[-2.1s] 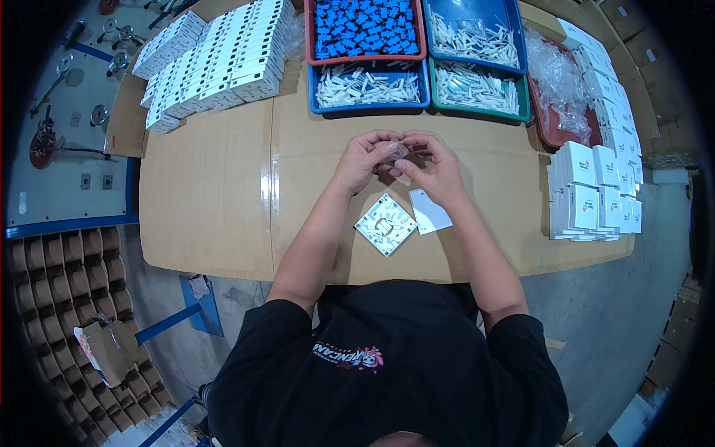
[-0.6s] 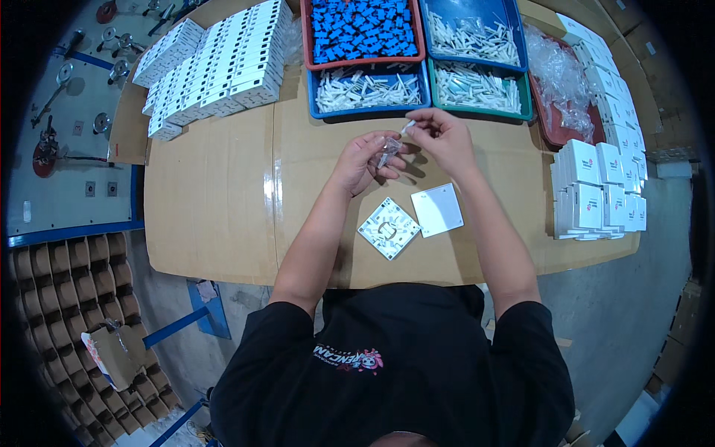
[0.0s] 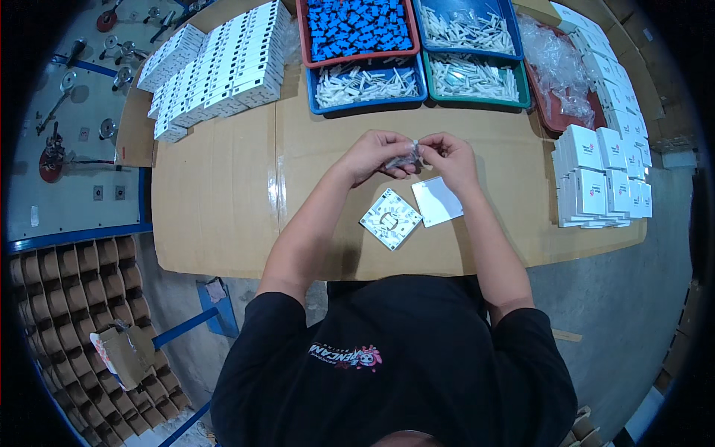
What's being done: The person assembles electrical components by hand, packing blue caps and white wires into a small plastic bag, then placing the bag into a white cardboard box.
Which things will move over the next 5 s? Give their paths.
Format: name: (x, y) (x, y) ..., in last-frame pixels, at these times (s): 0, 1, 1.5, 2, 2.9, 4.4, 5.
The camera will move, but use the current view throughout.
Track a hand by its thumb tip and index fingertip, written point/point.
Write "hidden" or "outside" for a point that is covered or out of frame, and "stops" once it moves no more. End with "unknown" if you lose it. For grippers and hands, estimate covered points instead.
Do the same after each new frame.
left hand: (409, 145)/(414, 151) (401, 138)/(410, 143) (393, 138)/(404, 134) (394, 141)/(403, 135) (393, 140)/(404, 138) (404, 141)/(409, 144) (404, 144)/(412, 148)
right hand: (420, 148)/(419, 143) (414, 156)/(415, 147) (418, 153)/(419, 147) (416, 155)/(421, 149) (415, 152)/(419, 146) (403, 166)/(407, 153) (404, 165)/(408, 157)

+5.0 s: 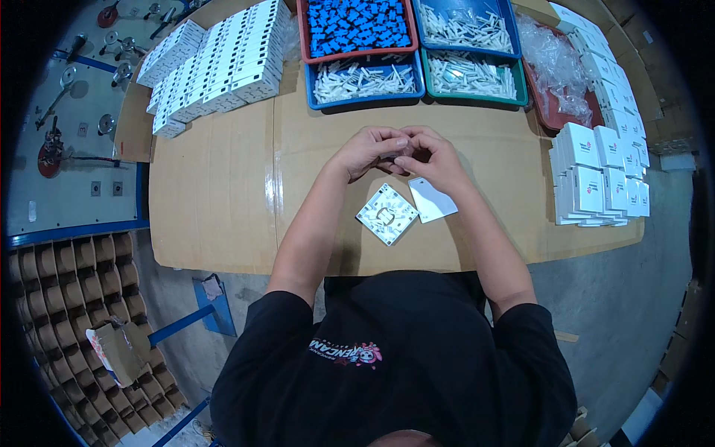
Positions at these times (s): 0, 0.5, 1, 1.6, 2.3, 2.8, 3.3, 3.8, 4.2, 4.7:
small metal screw: hidden hidden hidden hidden hidden (412, 128) (399, 135) hidden hidden hidden
left hand: (403, 139)/(410, 143) (402, 137)/(409, 146) (403, 137)/(408, 144) (387, 124)/(401, 131) (383, 124)/(399, 130) (388, 122)/(402, 132) (392, 126)/(404, 137) stops
right hand: (402, 160)/(407, 153) (406, 163)/(408, 153) (406, 160)/(415, 152) (397, 75)/(388, 70) (399, 75)/(390, 72) (424, 125)/(422, 120) (407, 136)/(406, 133) (405, 145)/(403, 136) (398, 157)/(397, 142) (398, 158)/(397, 146)

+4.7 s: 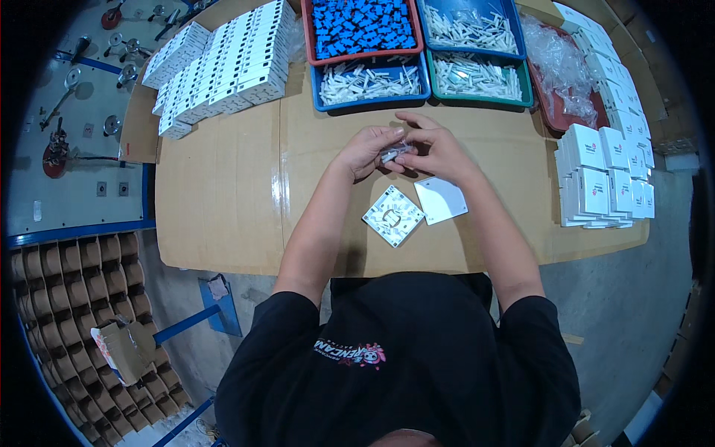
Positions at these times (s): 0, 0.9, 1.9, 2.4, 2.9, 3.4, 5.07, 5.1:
small metal screw: hidden hidden (417, 105) (395, 137) hidden hidden hidden hidden
right hand: (404, 160)/(404, 148) (397, 83)/(390, 78) (424, 102)/(422, 95) (402, 140)/(398, 134) (402, 151)/(401, 129) (402, 150)/(403, 122) (408, 145)/(411, 127) (410, 137)/(413, 119)

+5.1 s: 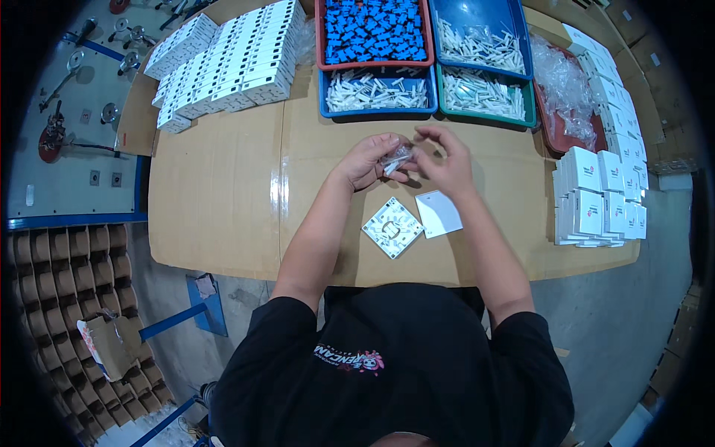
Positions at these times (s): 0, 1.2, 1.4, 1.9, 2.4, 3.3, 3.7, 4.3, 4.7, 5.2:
small metal screw: hidden hidden hidden hidden hidden (417, 118) (397, 140) hidden hidden hidden
right hand: (414, 149)/(417, 131) (401, 86)/(395, 79) (402, 85)/(396, 79) (407, 94)/(401, 80) (407, 93)/(403, 85) (415, 121)/(412, 110) (404, 141)/(401, 130) (399, 132)/(403, 133) (405, 145)/(405, 138) (409, 149)/(413, 139)

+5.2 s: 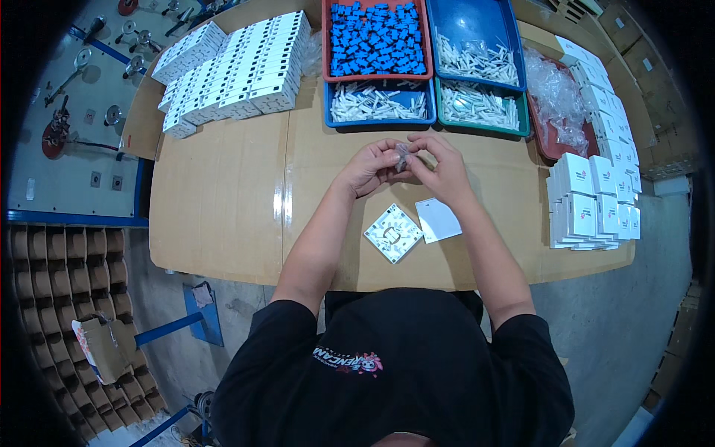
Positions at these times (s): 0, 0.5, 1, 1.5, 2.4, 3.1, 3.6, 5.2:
small clear plastic bag: (401, 156) (408, 169) (411, 171) (412, 166) (411, 169) (413, 174) (412, 175) (411, 179)
left hand: (396, 151)/(404, 148) (407, 164)/(409, 158) (410, 165)/(411, 160) (408, 160)/(410, 155) (406, 159)/(410, 159) (410, 163)/(414, 164) (413, 164)/(417, 166) (416, 169)/(416, 166)
right hand: (410, 158)/(413, 149) (411, 169)/(414, 158) (413, 171)/(425, 169) (428, 163)/(434, 159) (422, 168)/(431, 155) (423, 170)/(431, 160) stops

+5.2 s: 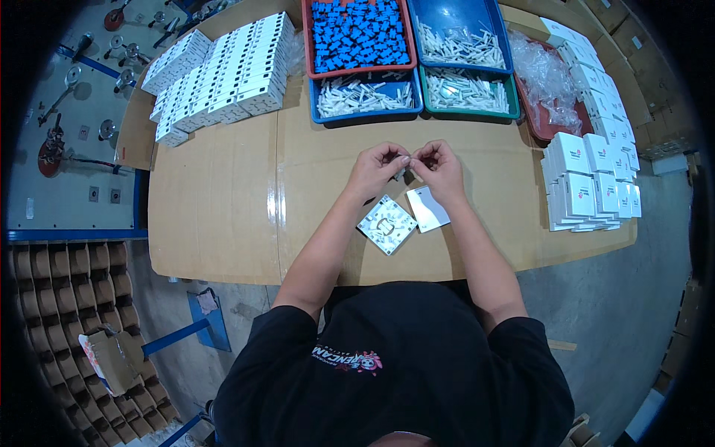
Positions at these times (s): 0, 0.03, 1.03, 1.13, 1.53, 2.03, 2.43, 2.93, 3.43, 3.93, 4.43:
small clear plastic bag: (402, 170) (402, 170) (404, 168) (404, 169) (402, 172) (399, 162) (400, 163) (403, 164) (407, 159) (421, 144) (434, 141)
white square electrical box base: (387, 225) (387, 225) (387, 225) (387, 225) (387, 225) (387, 225) (387, 225) (387, 225) (387, 225) (389, 225) (395, 205)
left hand: (406, 160)/(407, 156) (406, 159)/(407, 156) (403, 157)/(403, 154) (404, 159)/(405, 157) (403, 159)/(404, 158) (395, 149)/(397, 152) (396, 146)/(399, 147) (400, 150)/(403, 151) (399, 152)/(402, 150) (377, 234)/(385, 183) (385, 228)/(395, 174)
right hand: (411, 161)/(420, 154) (411, 161)/(420, 154) (411, 160)/(420, 152) (411, 161)/(419, 151) (409, 161)/(417, 153) (411, 161)/(421, 153) (412, 157)/(417, 143) (411, 155)/(412, 156) (414, 153)/(415, 153) (430, 137)/(428, 136) (445, 139)/(441, 138)

